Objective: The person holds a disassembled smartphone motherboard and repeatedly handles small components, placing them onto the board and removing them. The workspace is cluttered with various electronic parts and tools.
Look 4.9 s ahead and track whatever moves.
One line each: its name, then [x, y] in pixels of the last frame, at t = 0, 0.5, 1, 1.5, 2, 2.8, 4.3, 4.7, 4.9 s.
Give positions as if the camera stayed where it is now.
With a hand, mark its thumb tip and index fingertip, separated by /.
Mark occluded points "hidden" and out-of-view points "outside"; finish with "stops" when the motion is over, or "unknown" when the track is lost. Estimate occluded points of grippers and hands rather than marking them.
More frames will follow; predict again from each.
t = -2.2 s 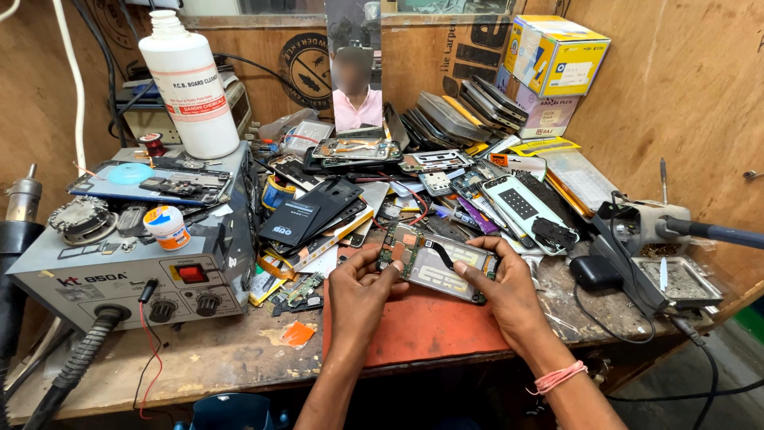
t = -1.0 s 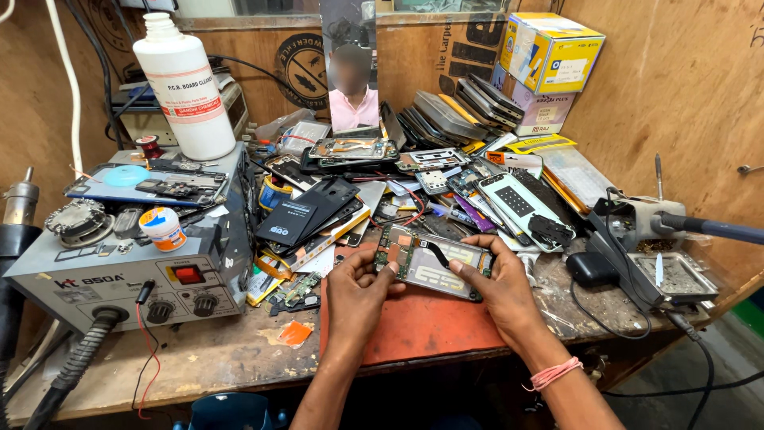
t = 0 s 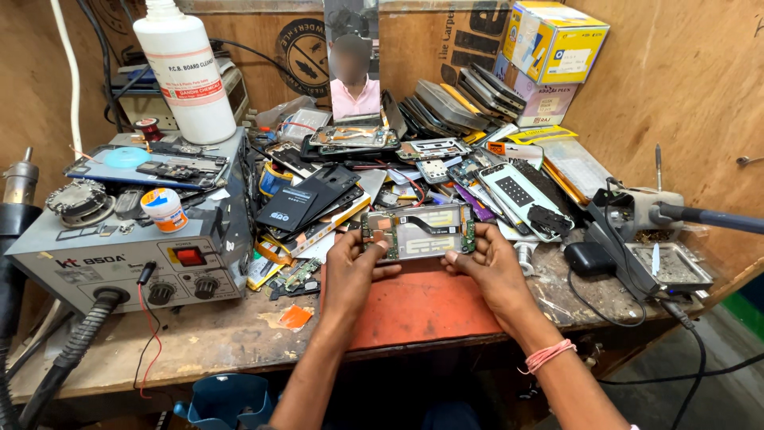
disassembled smartphone with exposed motherboard: [418, 233] [447, 224] [444, 229] [447, 230] [450, 230] [450, 230] stops
left hand: [380, 243]/[383, 240] [340, 231]/[350, 220] [382, 246]/[380, 236] [379, 233]/[377, 227] [395, 244]/[394, 227] [396, 242]/[395, 232] [392, 239]/[386, 228] [393, 243]/[391, 233] [393, 244]/[390, 238]
right hand: [450, 254]/[458, 235] [478, 234]/[478, 222] stops

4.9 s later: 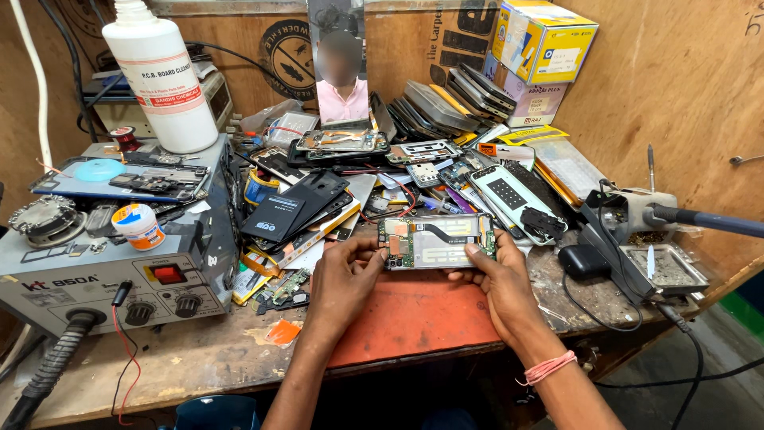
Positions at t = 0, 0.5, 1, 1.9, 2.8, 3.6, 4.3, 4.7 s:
disassembled smartphone with exposed motherboard: [437, 241] [439, 241] [437, 241] [406, 266] [394, 256] [353, 231] [387, 247] [388, 246]
small camera module: hidden hidden [378, 296] [378, 296] [379, 290] [383, 278] [387, 268] [368, 277]
left hand: [384, 254]/[381, 247] [382, 254]/[379, 242] [381, 253]/[379, 237] [360, 249]/[362, 238] [353, 249]/[352, 231] [331, 236]/[315, 228] [363, 256]/[354, 234] [361, 253]/[360, 230]
right hand: [470, 244]/[470, 230] [471, 243]/[471, 231] [471, 245]/[471, 231] [433, 272]/[438, 245] [383, 294]/[385, 288] [426, 274]/[422, 267] [392, 268]/[394, 263] [376, 280]/[375, 269]

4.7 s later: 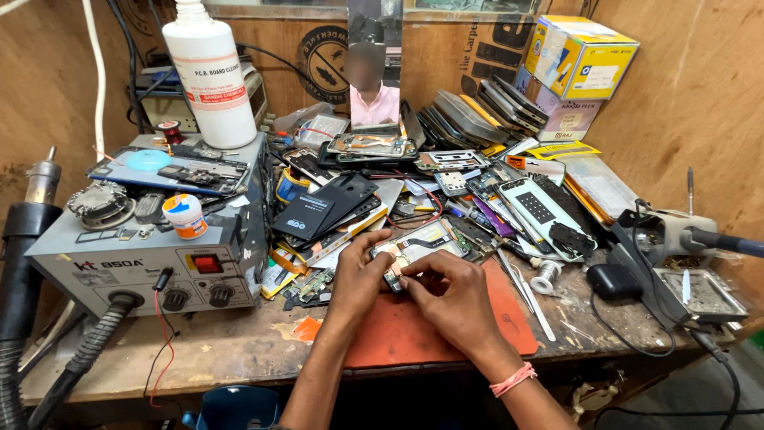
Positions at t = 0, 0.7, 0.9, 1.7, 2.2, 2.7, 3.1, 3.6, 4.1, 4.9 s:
disassembled smartphone with exposed motherboard: [418, 250] [419, 247] [420, 248] [420, 247] [421, 247] [421, 246] [420, 247] [420, 247] [423, 224] [428, 224]
left hand: [391, 254]/[391, 232] [386, 260]/[386, 229] [386, 261]/[388, 227] [393, 265]/[389, 228] [394, 267]/[392, 228] [396, 267]/[394, 231] [399, 270]/[395, 230] [403, 270]/[396, 229] [401, 263]/[388, 215] [410, 272]/[401, 233]
right hand: [407, 282]/[407, 271] [402, 285]/[401, 275] [404, 285]/[404, 272] [402, 288]/[406, 279] [401, 291]/[405, 280] [403, 286]/[406, 280] [403, 289]/[407, 277] [404, 288]/[408, 279] [415, 271]/[416, 269] [420, 278]/[422, 260]

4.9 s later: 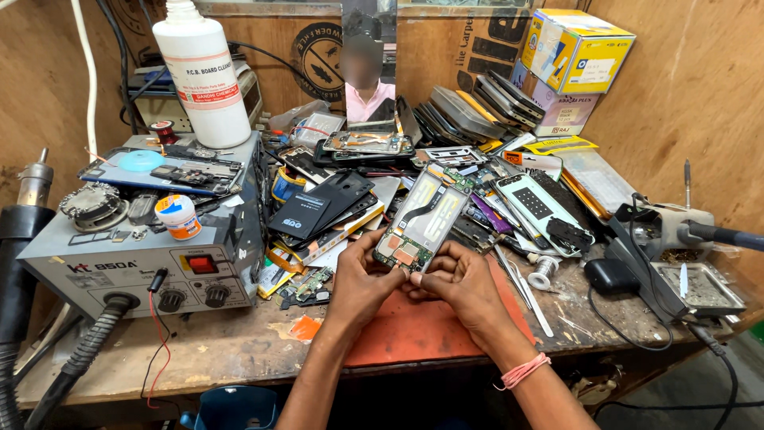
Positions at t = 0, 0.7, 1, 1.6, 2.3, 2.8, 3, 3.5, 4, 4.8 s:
disassembled smartphone with exposed motherboard: [423, 221] [418, 222] [411, 222] stops
left hand: [405, 271]/[396, 231] [411, 275]/[405, 248] [409, 274]/[393, 253] [419, 274]/[407, 253] stops
right hand: [416, 276]/[417, 258] [419, 281]/[414, 259] [419, 277]/[415, 248] [416, 277]/[406, 249] [416, 275]/[408, 256] [418, 281]/[405, 258] [417, 279]/[406, 257] [422, 274]/[414, 256] [432, 262]/[413, 257] [426, 263]/[410, 251]

